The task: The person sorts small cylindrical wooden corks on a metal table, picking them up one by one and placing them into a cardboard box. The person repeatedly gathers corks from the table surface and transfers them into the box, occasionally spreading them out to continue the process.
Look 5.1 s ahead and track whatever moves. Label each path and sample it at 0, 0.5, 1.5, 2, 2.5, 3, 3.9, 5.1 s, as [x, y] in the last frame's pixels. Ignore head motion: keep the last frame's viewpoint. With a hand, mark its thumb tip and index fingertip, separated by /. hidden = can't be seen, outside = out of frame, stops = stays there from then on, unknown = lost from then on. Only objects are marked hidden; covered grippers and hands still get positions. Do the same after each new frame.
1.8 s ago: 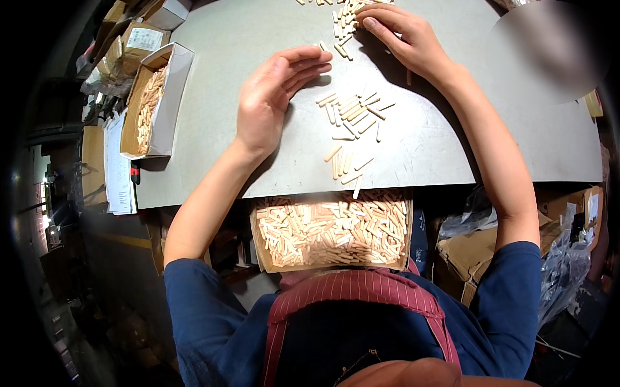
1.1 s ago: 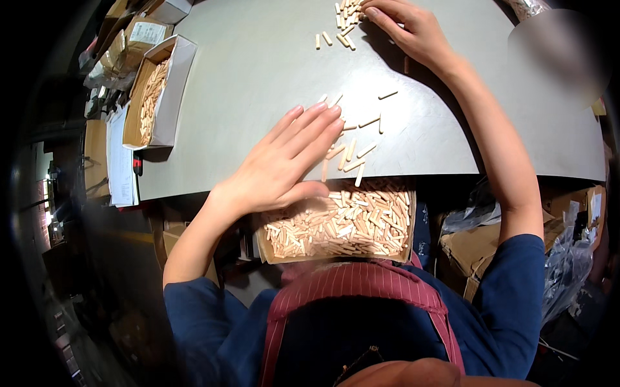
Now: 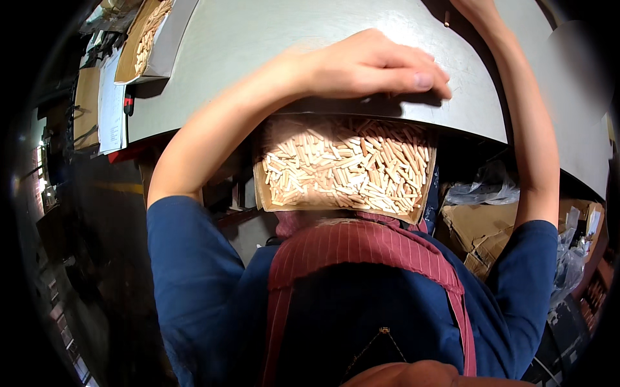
single wooden cork: hidden hidden hidden [377, 143] [184, 74] hidden hidden hidden
left hand: [425, 85]/[441, 94] [359, 159]/[371, 153] [364, 151]/[371, 142] [366, 158]/[374, 153] [171, 76]/[185, 68] [108, 40]/[111, 38] [225, 14]/outside outside

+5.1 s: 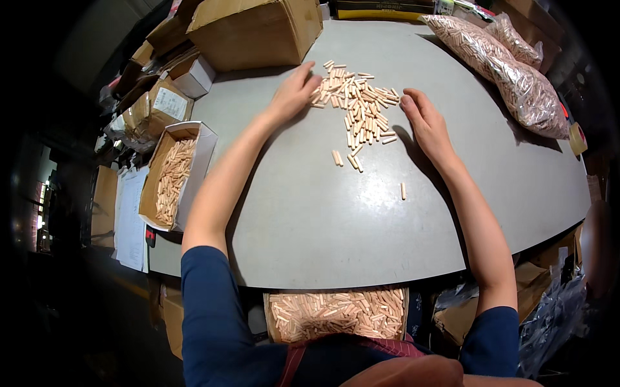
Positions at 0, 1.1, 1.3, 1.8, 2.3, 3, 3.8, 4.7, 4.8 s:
pile of wooden corks: [358, 104] [350, 160] [333, 160] [338, 163] [338, 173] [338, 172] [342, 171] [347, 175] [347, 176]
left hand: [320, 77]/[313, 67] [365, 126]/[370, 114] [309, 101]/[321, 88] [292, 187]/[302, 164] [280, 216]/[276, 186] [187, 161]/[186, 157] [290, 202]/[299, 173] [346, 250]/[332, 201] [344, 247]/[330, 199]
right hand: [403, 100]/[404, 94] [365, 140]/[367, 118] [352, 164]/[355, 126] [344, 214]/[333, 161] [343, 234]/[322, 179] [356, 182]/[341, 142] [365, 158]/[363, 130] [359, 166]/[350, 134] [359, 166]/[349, 132]

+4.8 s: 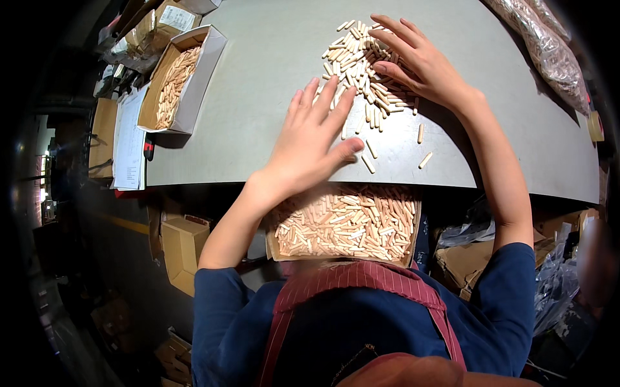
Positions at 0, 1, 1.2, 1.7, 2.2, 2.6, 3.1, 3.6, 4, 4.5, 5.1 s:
small cluster of wooden corks: hidden hidden hidden hidden hidden [328, 109] [335, 126] [317, 135] [331, 127] [324, 130] [346, 143]
left hand: [359, 142]/[347, 90] [387, 229]/[395, 181] [317, 157]/[324, 131] [297, 129]/[301, 125] [177, 70]/[171, 58] [313, 88]/[312, 60] [321, 160]/[323, 111] [245, 108]/[276, 90] [325, 134]/[329, 96] [295, 132]/[301, 97] [343, 174]/[359, 134]
right hand: [380, 65]/[371, 32] [392, 54]/[385, 38] [393, 54]/[385, 36] [395, 55]/[389, 44] [395, 52]/[386, 31] [395, 52]/[386, 32] [393, 51]/[381, 29] [396, 50]/[387, 30] [395, 51]/[385, 29] [395, 53]/[382, 29] [392, 55]/[384, 35]

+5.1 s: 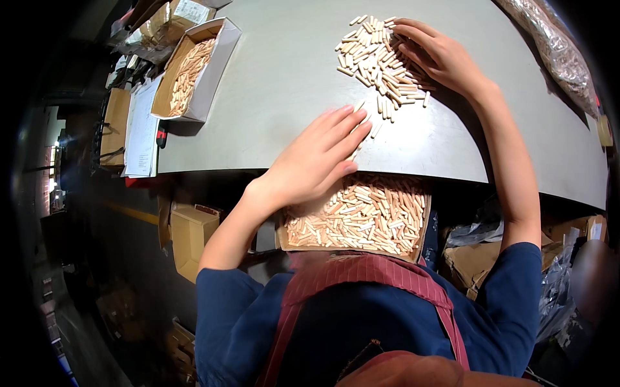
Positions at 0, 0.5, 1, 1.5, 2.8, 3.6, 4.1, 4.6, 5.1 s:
left hand: [354, 164]/[370, 125] [371, 127]/[377, 95] [386, 93]/[396, 88] [337, 62]/[334, 56] [354, 147]/[348, 89] [365, 123]/[365, 91] [360, 108]/[358, 102] [290, 73]/[301, 65] [327, 103]/[343, 79]

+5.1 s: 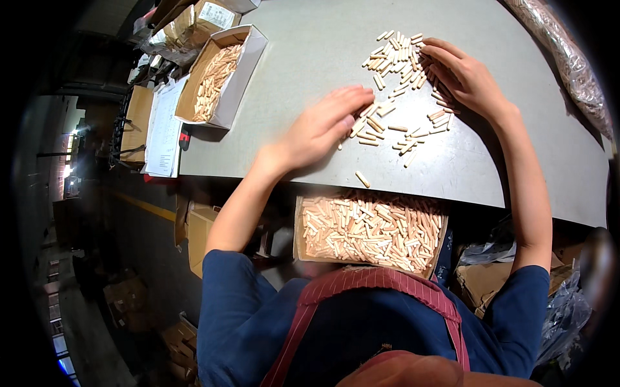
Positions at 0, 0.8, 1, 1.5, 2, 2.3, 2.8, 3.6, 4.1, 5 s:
single wooden cork: hidden [371, 124] [374, 124] [224, 66] hidden hidden hidden hidden hidden hidden
loose group of wooden corks: [370, 124] [368, 144] [368, 144] [368, 144] [368, 144] [371, 146] [399, 142] [378, 161] stops
left hand: [353, 120]/[370, 97] [329, 134]/[334, 113] [364, 128]/[369, 117] [227, 71]/[227, 67] [323, 111]/[330, 86] [347, 142]/[364, 116] [359, 159]/[381, 131] [333, 137]/[350, 100] [388, 113]/[408, 106] [224, 77]/[220, 66]

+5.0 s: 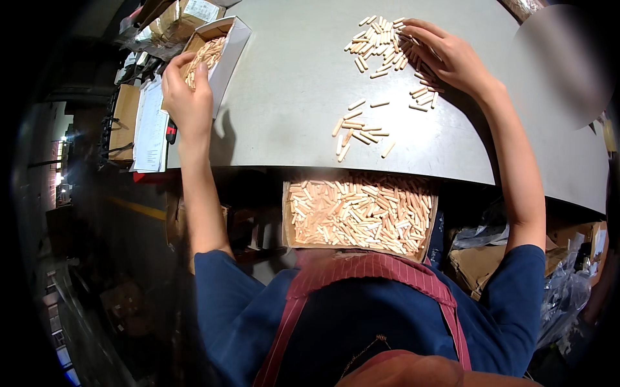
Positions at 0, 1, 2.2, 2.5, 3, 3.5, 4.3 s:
pile of wooden corks: [385, 50] [385, 50] [382, 80] [370, 87] [369, 95] [369, 95] [361, 90]
left hand: [209, 66]/[205, 56] [330, 121]/[347, 117] [363, 86]/[354, 49] [330, 89]/[333, 62] [279, 122]/[281, 94] [426, 212]/[447, 161] [400, 197]/[399, 127]
right hand: [417, 47]/[405, 30] [430, 27]/[422, 21] [392, 81]/[393, 41] [381, 109]/[373, 58] [409, 46]/[400, 31] [409, 45]/[407, 30] [409, 56]/[410, 33]

